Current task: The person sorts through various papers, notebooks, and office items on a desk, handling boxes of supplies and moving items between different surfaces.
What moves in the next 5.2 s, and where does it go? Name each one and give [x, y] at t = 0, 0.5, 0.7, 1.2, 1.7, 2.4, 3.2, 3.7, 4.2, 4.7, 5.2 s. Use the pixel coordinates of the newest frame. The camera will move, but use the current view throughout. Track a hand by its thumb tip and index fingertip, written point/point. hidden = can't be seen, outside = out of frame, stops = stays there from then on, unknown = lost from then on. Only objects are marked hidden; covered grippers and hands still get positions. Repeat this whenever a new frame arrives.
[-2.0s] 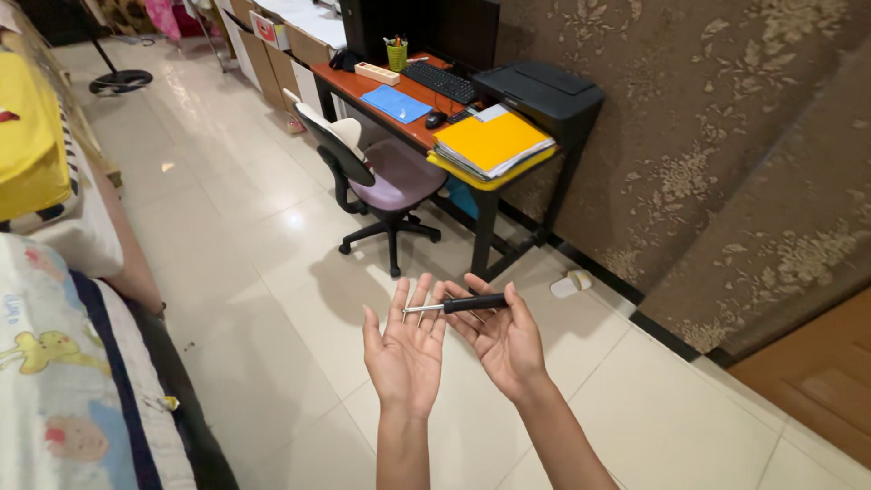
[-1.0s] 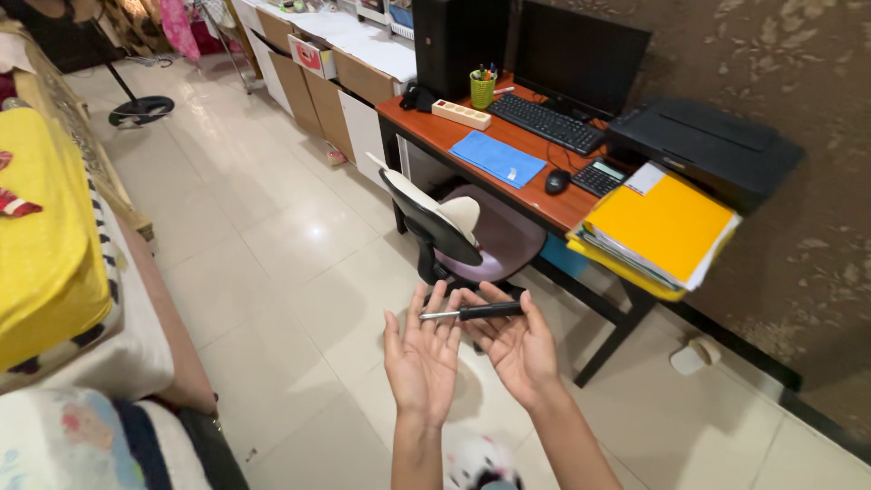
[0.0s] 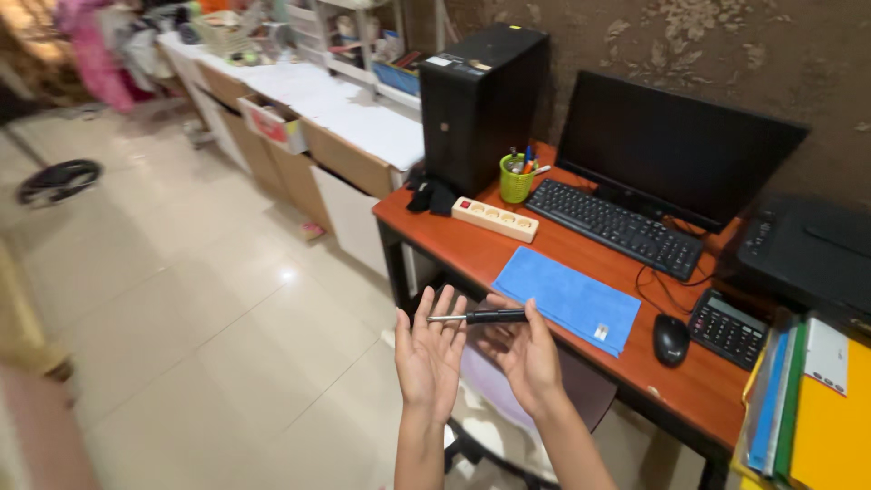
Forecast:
black-handled screwdriver: [482, 317] [520, 230] [532, 199] [540, 203] [548, 202] hidden hidden hidden hidden hidden hidden
left hand: [397, 312]/[433, 285] [453, 225]/[486, 231] [471, 217]/[502, 230] [488, 218]/[517, 231] [486, 219]/[515, 231] [492, 200]/[522, 202] [683, 354]/[747, 385] outside unknown
right hand: [532, 304]/[491, 302] [554, 228]/[533, 227] [555, 195]/[542, 197] [545, 187]/[550, 197] [546, 199]/[554, 199] [575, 235]/[579, 231] outside outside unknown

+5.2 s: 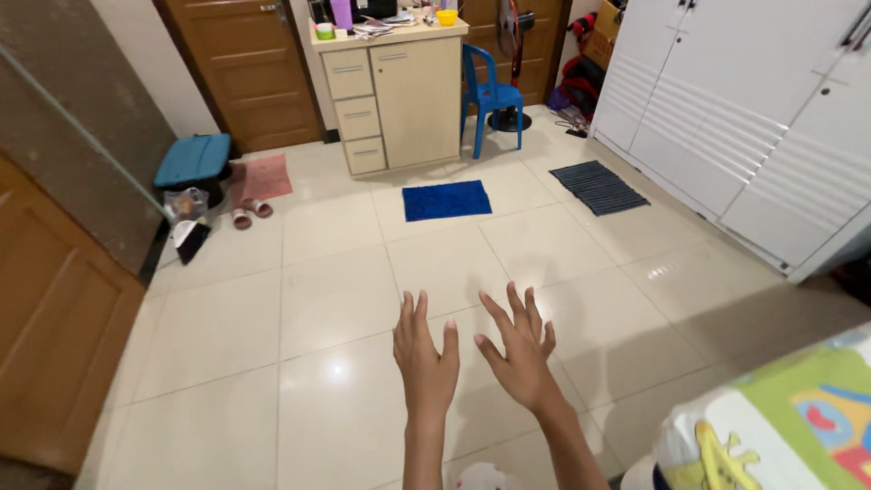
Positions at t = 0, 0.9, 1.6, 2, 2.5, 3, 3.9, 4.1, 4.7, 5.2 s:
left hand: [452, 326]/[423, 295] [446, 194]/[427, 178] [421, 138]/[406, 125] [423, 110]/[410, 101] [419, 86]/[407, 78] [409, 69]/[399, 62] [424, 54]/[416, 49] [428, 49]/[422, 46] [432, 57]/[428, 58] [428, 60]/[424, 63]
right hand: [477, 338]/[482, 297] [458, 204]/[463, 178] [428, 144]/[432, 123] [428, 119]/[432, 101] [423, 92]/[426, 77] [415, 77]/[418, 62] [427, 61]/[428, 51] [432, 59]/[432, 51] [436, 66]/[435, 60] [435, 71]/[439, 69]

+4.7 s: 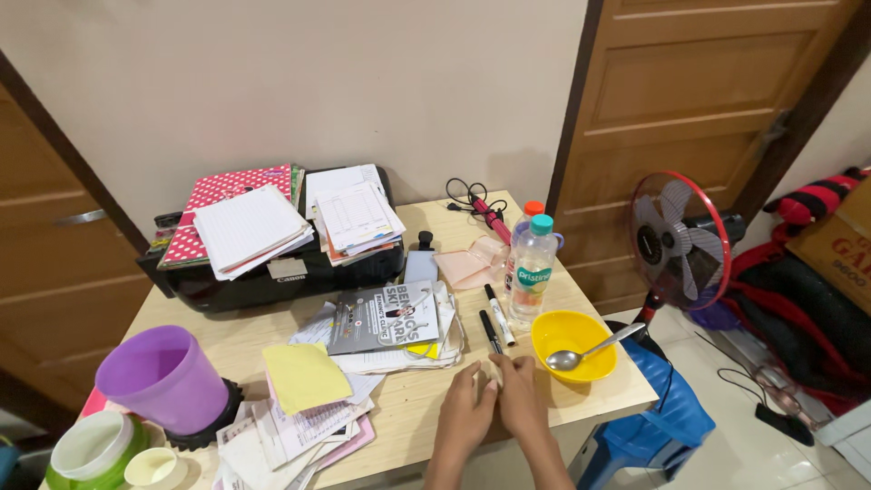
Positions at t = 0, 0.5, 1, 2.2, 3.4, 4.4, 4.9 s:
black marker pen: [491, 333] [480, 355] [343, 398] hidden hidden hidden hidden
left hand: [491, 384]/[476, 363] [476, 394]/[461, 375] [369, 408]/[384, 377] unknown
right hand: [501, 386]/[496, 357] [493, 383]/[507, 369] [404, 425]/[386, 412] outside unknown

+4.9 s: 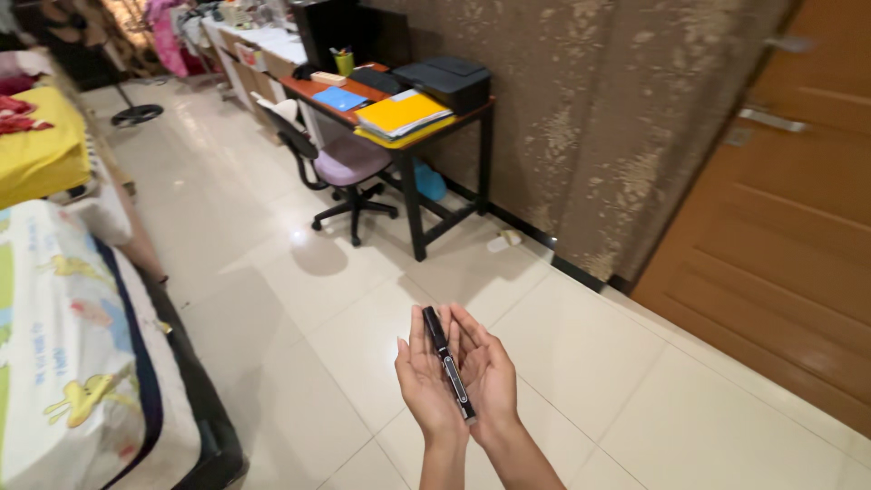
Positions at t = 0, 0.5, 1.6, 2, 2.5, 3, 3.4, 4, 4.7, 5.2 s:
black marker pen: [449, 365] [388, 278] [337, 150] [330, 119] [339, 91] [336, 81] [324, 68] [329, 35] [345, 50] [348, 52]
left hand: [399, 342]/[422, 306] [345, 262]/[374, 240] [305, 130]/[325, 125] [303, 100]/[321, 98] [315, 76]/[331, 74] [321, 68]/[332, 67] [323, 62]/[326, 59] [332, 47]/[330, 41] [348, 66]/[346, 59] [349, 79]/[352, 73]
right hand: [482, 329]/[449, 308] [405, 251]/[385, 241] [343, 138]/[338, 136] [336, 110]/[335, 110] [347, 85]/[344, 85] [342, 74]/[344, 74] [327, 60]/[334, 56] [330, 40]/[331, 35] [347, 49]/[347, 44] [350, 49]/[352, 46]

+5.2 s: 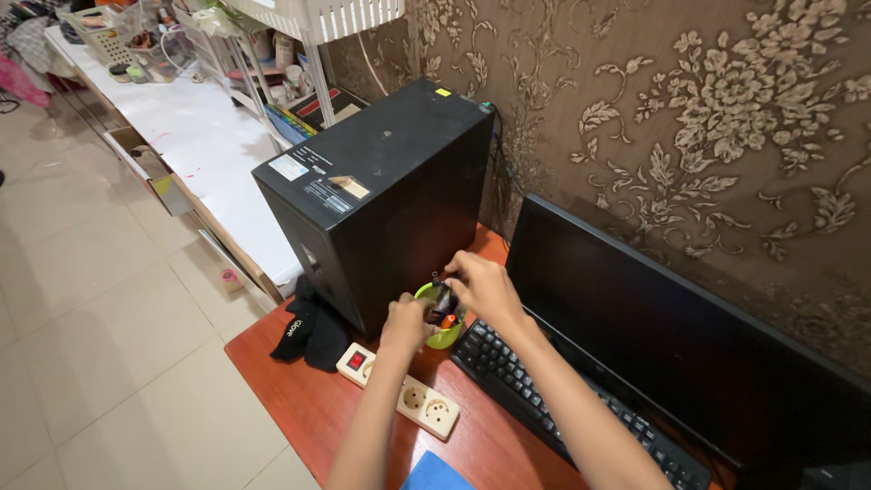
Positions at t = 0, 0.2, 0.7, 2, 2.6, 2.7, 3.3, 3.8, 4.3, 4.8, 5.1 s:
white marker with black cap: hidden hidden hidden [500, 304] [471, 270] [474, 263] [463, 300] [452, 305] [445, 301] hidden hidden
left hand: [434, 333]/[435, 304] [437, 318]/[437, 309] [439, 298]/[435, 294] [456, 343]/[438, 334] [434, 323]/[435, 308] [432, 316]/[433, 304] [443, 314]/[434, 305] [434, 306]/[429, 298] [431, 301]/[426, 292] [405, 334]/[399, 317] [384, 403]/[378, 382]
right hand: [449, 282]/[453, 268] [451, 291]/[453, 279] [445, 286]/[455, 275] [482, 320]/[476, 312] [475, 264]/[474, 254] [482, 258]/[483, 247] [471, 290]/[475, 270] [449, 291]/[456, 279] [439, 302]/[452, 300] [487, 351]/[486, 337] [477, 408]/[472, 394]

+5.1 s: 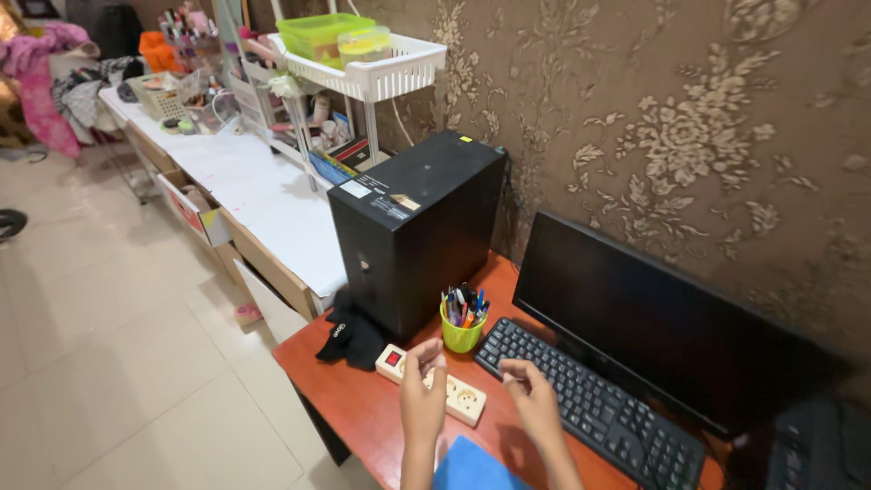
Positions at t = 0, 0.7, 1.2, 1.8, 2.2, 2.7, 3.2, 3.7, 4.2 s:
left hand: [440, 360]/[435, 346] [475, 427]/[475, 401] outside unknown
right hand: [508, 376]/[503, 366] [558, 484]/[588, 446] outside unknown

